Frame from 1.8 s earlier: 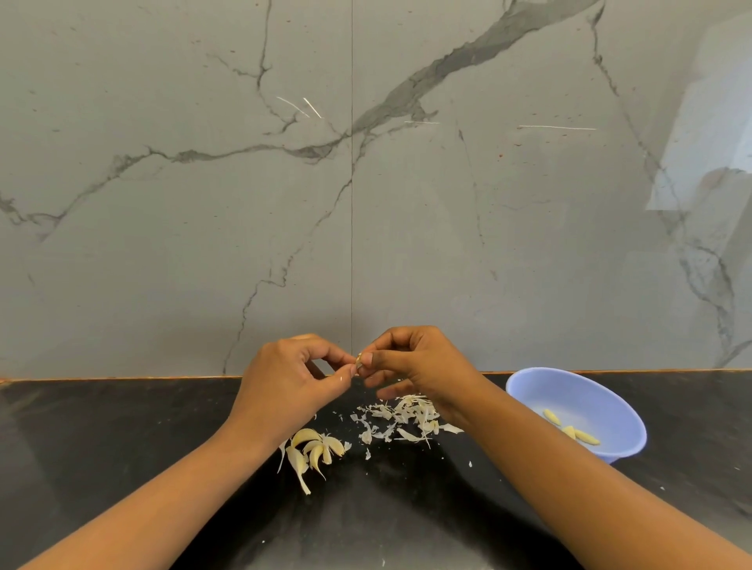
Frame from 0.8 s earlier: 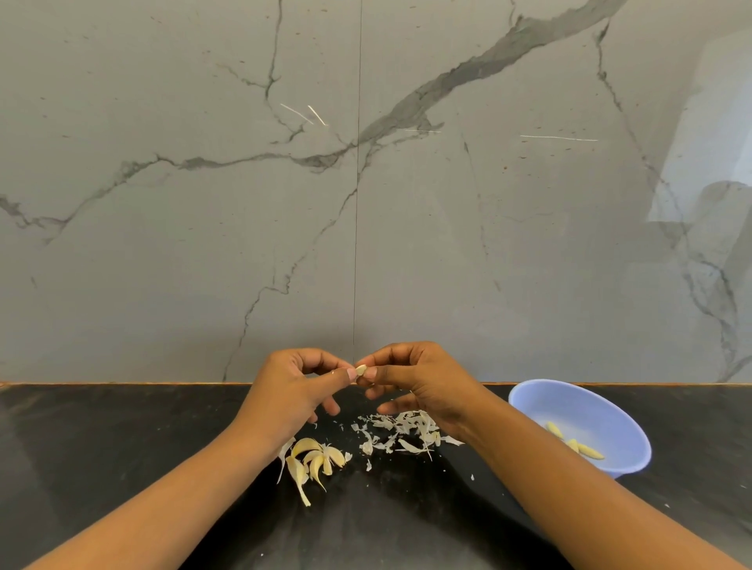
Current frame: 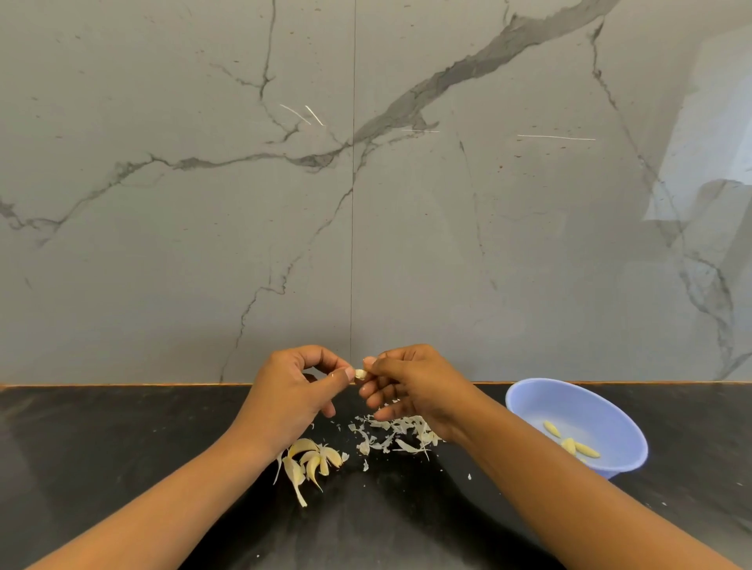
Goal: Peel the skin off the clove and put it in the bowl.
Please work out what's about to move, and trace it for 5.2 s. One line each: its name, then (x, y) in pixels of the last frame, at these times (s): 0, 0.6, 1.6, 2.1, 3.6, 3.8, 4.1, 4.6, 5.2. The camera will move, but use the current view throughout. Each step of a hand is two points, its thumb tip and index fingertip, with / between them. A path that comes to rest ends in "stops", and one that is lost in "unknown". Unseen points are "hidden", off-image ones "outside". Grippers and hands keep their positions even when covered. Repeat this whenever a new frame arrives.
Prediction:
left hand: (352, 364)/(352, 370) (355, 365)/(357, 368) (348, 359)/(351, 364) (356, 367)/(357, 373) (369, 379)/(369, 378) (369, 378)/(370, 380) (361, 371)/(360, 376) (354, 368)/(354, 374) (351, 363)/(353, 371)
right hand: (362, 360)/(354, 380) (363, 369)/(355, 381) (357, 362)/(357, 346) (361, 371)/(352, 357) (371, 367)/(365, 351) (369, 369)/(364, 351) (362, 369)/(363, 347) (353, 377)/(353, 342) (351, 367)/(353, 337)

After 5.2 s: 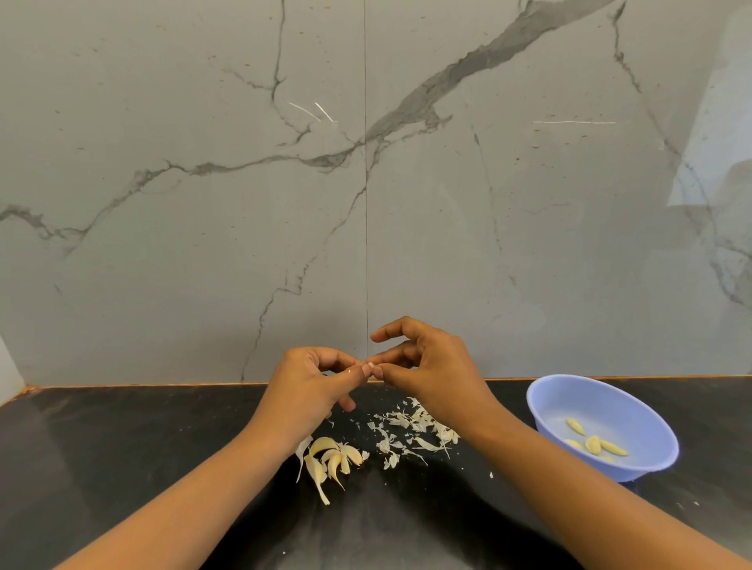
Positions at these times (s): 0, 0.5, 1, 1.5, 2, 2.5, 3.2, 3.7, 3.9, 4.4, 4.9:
small garlic clove: (371, 367) (372, 371) (400, 361) hidden hidden hidden hidden hidden hidden hidden hidden
curved garlic clove with thin tail: (323, 443) (323, 443) (323, 443) (323, 443) (323, 443) (321, 444) (387, 378) (385, 368) stops
left hand: (369, 363)/(371, 370) (366, 362)/(367, 372) (376, 376)/(375, 374) (385, 388)/(390, 383) (334, 385)/(351, 391) (312, 376)/(298, 384) (362, 378)/(364, 367) (385, 380)/(384, 365) (384, 381)/(386, 362) (387, 386)/(392, 370) (388, 381)/(383, 370)
right hand: (369, 366)/(370, 336) (375, 373)/(370, 359) (394, 367)/(396, 358) (495, 340)/(468, 344) (487, 334)/(476, 349) (320, 439)/(315, 424) (385, 379)/(383, 381) (386, 377)/(388, 371) (384, 375)/(380, 369) (388, 373)/(389, 377) (388, 373)/(392, 369)

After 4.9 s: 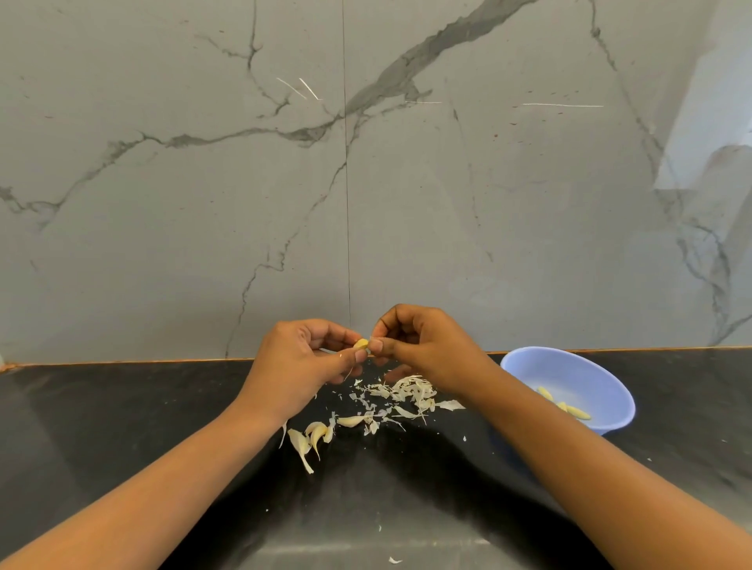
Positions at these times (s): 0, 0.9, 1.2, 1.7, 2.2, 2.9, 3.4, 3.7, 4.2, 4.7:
curved garlic clove with thin tail: (361, 344) (356, 329) (361, 337) (365, 339) (357, 329) (343, 325) (351, 333) (359, 336) (368, 339) (366, 336)
left hand: (368, 353)/(364, 342) (361, 341)/(357, 327) (365, 348)/(360, 332) (366, 350)/(362, 335) (356, 340)/(355, 326) (342, 333)/(346, 321) (347, 341)/(356, 330) (352, 344)/(365, 339) (319, 341)/(323, 336) (331, 389)/(341, 355)
right hand: (368, 345)/(372, 341) (395, 336)/(393, 331) (380, 340)/(383, 337) (372, 336)/(372, 340) (377, 329)/(371, 338) (387, 353)/(384, 360) (370, 340)/(369, 328) (359, 339)/(356, 326) (363, 343)/(360, 340) (369, 346)/(365, 345)

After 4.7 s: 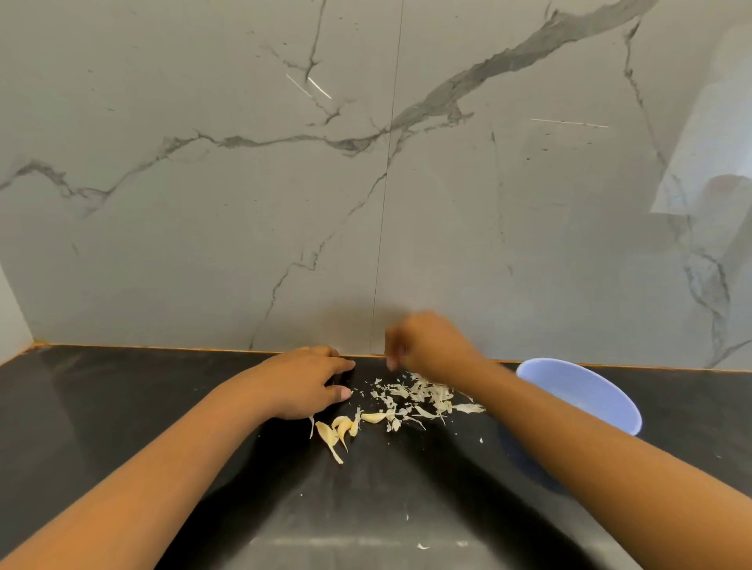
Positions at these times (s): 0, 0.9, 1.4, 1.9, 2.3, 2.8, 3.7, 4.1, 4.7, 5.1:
curved garlic clove with thin tail: (391, 338) (390, 333) (382, 331) (381, 332) (383, 337) (379, 336) (373, 331) (384, 339) (387, 343) (391, 351)
left hand: (353, 386)/(361, 354) (371, 358)/(370, 327) (383, 340)/(383, 325) (378, 340)/(380, 324) (382, 345)/(384, 331) (382, 343)/(385, 333) (376, 335)/(381, 331) (377, 344)/(377, 349) (384, 345)/(384, 340) (389, 352)/(392, 343)
right hand: (390, 347)/(385, 346) (393, 327)/(388, 325) (380, 336)/(379, 334) (385, 331)/(381, 336) (384, 339)/(385, 343) (384, 333)/(383, 334) (400, 329)/(397, 334) (412, 341)/(411, 332) (394, 337)/(392, 339) (399, 344)/(395, 352)

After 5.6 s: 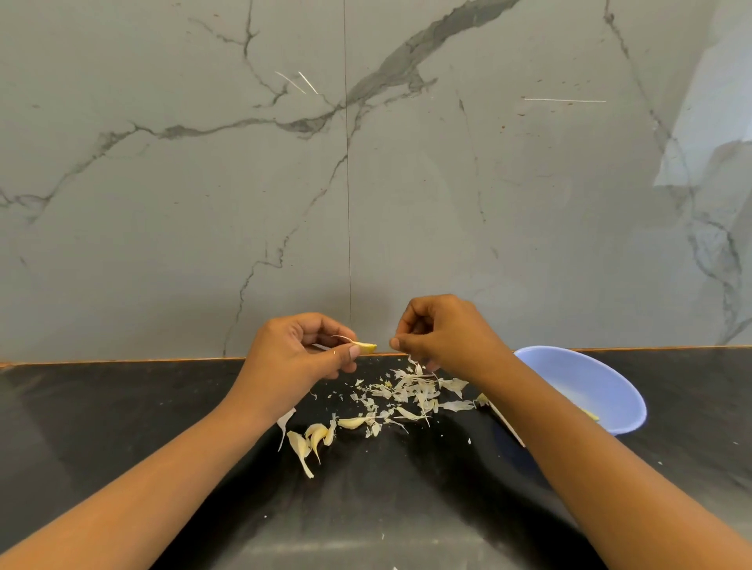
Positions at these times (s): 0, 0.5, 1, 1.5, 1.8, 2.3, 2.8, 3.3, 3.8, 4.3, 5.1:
curved garlic clove with thin tail: (365, 347) (366, 341) (367, 350) (364, 346) (365, 337) (355, 325) (366, 334) (342, 307) (360, 332) (359, 339) (360, 350)
left hand: (357, 349)/(356, 340) (358, 345)/(353, 340) (360, 355)/(362, 348) (357, 348)/(356, 340) (356, 343)/(353, 334) (344, 331)/(344, 321) (361, 343)/(357, 332) (333, 314)/(331, 308) (350, 336)/(348, 326) (348, 334)/(348, 325) (353, 341)/(358, 332)
right hand: (391, 341)/(398, 340) (373, 334)/(373, 337) (372, 340)/(369, 343) (373, 337)/(371, 343) (378, 330)/(375, 335) (372, 335)/(367, 343) (377, 328)/(374, 333) (387, 346)/(385, 355) (377, 329)/(373, 325) (368, 340)/(366, 341) (372, 337)/(381, 342)

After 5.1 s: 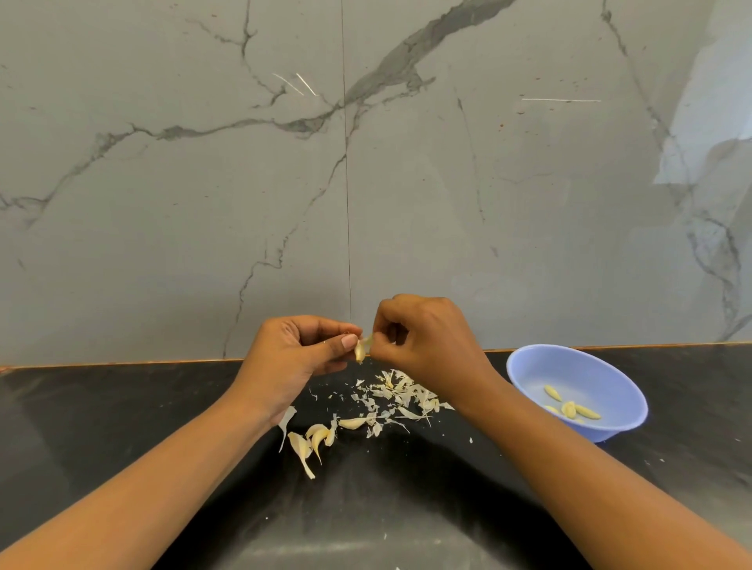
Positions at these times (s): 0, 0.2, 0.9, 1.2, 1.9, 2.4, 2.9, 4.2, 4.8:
curved garlic clove with thin tail: (361, 349) (358, 351) (360, 344) (359, 348) (354, 335) (355, 333) (359, 336) (362, 344) (368, 350)
left hand: (354, 340)/(359, 331) (351, 342)/(358, 333) (347, 334)/(348, 330) (350, 336)/(351, 331) (344, 327)/(344, 324) (350, 328)/(343, 326) (358, 333)/(349, 328) (354, 338)/(357, 339) (363, 349)/(359, 337)
right hand: (373, 336)/(381, 341) (398, 313)/(396, 319) (369, 336)/(367, 340) (367, 343)/(366, 348) (361, 339)/(359, 329) (358, 332)/(361, 327) (360, 333)/(364, 338) (366, 336)/(365, 332) (370, 335)/(366, 342)

